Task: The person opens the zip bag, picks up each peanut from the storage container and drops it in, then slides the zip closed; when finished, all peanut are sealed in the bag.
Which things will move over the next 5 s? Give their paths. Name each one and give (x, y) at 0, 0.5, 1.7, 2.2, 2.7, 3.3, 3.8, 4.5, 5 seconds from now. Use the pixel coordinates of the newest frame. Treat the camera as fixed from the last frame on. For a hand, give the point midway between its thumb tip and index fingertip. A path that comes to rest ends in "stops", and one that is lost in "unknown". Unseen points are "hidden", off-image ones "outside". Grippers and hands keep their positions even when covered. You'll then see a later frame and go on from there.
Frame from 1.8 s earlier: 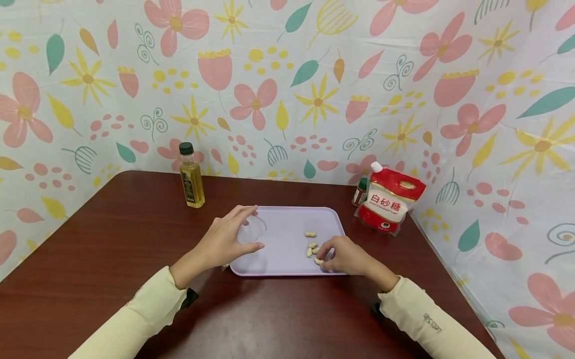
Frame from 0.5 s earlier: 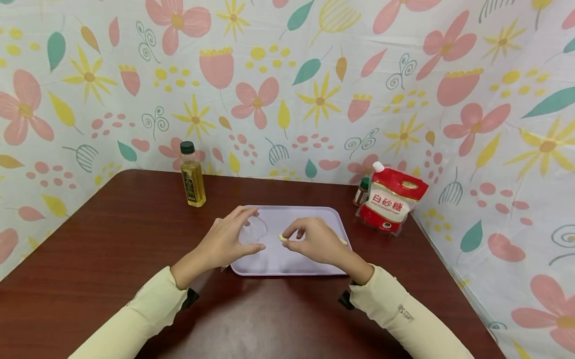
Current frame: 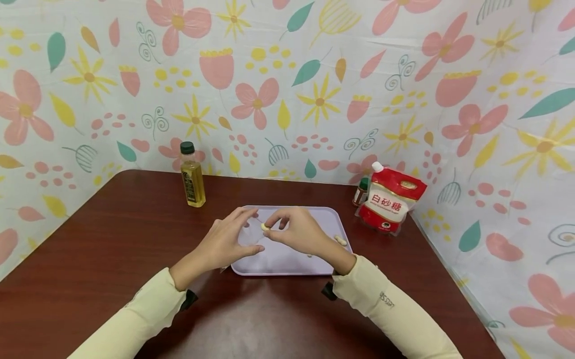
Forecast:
peanut in shell: (316, 250) (316, 250) (316, 250) (316, 250) (316, 251) (316, 251) (306, 244) (274, 226) hidden
right hand: (274, 231) (271, 228) (308, 243) (323, 248) (327, 250) (327, 253) (315, 246) (284, 229) (266, 226)

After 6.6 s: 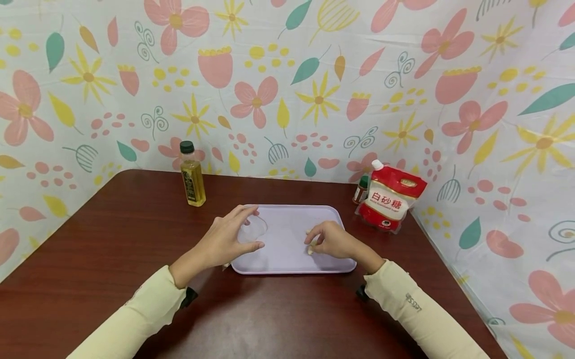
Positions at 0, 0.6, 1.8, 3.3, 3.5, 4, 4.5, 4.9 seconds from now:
peanut in shell: (310, 250) (306, 251) (285, 231) hidden hidden hidden hidden hidden
right hand: (318, 248) (317, 253) (294, 234) (272, 228) (275, 227) (290, 233) (304, 237) (313, 239)

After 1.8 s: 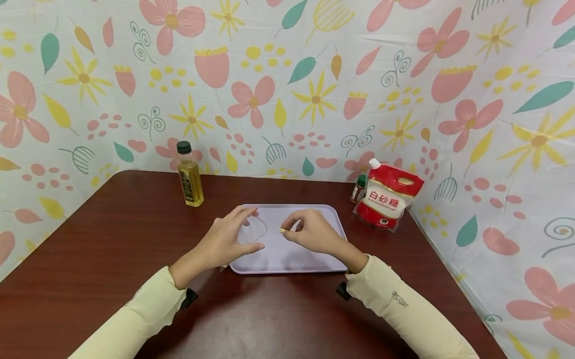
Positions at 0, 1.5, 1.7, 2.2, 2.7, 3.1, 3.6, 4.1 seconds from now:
right hand: (291, 234) (269, 227) (273, 227) (287, 232) (302, 236) (311, 238) (317, 239) (318, 242)

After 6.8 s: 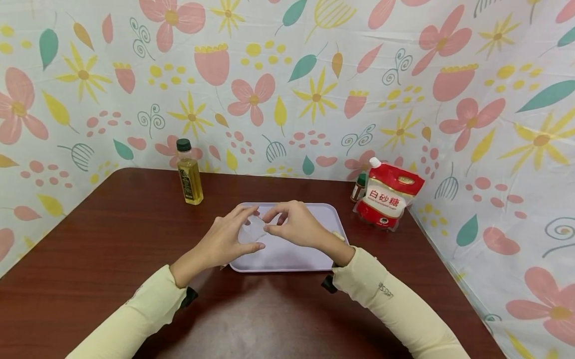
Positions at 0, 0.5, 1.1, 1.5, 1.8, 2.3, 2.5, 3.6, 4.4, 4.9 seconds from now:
peanut in shell: hidden hidden hidden hidden hidden hidden hidden (305, 230) (286, 224) (271, 221)
right hand: (273, 226) (286, 228) (297, 229) (301, 229) (304, 227) (311, 226) (313, 226) (314, 231) (293, 226) (279, 223)

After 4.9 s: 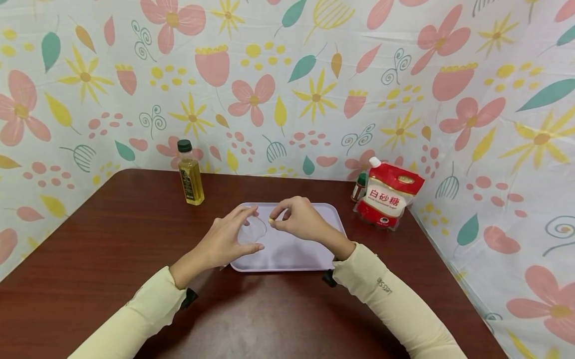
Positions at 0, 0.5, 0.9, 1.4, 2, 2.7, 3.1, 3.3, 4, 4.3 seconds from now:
peanut in shell: (271, 220) (255, 221) hidden hidden hidden hidden hidden hidden hidden hidden
peanut in shell: hidden (340, 236) (340, 236) hidden hidden hidden (336, 233) (337, 232) (330, 233) (320, 229)
right hand: (279, 223) (265, 225) (270, 223) (288, 226) (307, 227) (335, 231) (342, 231) (344, 234) (339, 233) (327, 230)

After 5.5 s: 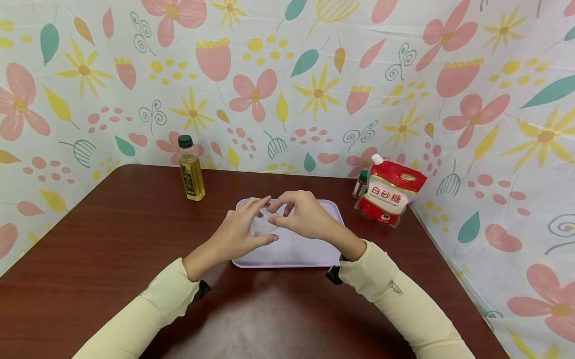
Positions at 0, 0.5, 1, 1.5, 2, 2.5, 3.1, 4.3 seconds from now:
clear zip bag: (258, 228) (260, 220) (272, 222) (274, 222) (278, 224) stops
left hand: (284, 217) (281, 207) (274, 198) (277, 198) (279, 203) (280, 204) (275, 207) (284, 207)
right hand: (278, 218) (280, 232) (302, 216) (308, 211) (313, 210) (314, 202) (316, 202) (289, 209)

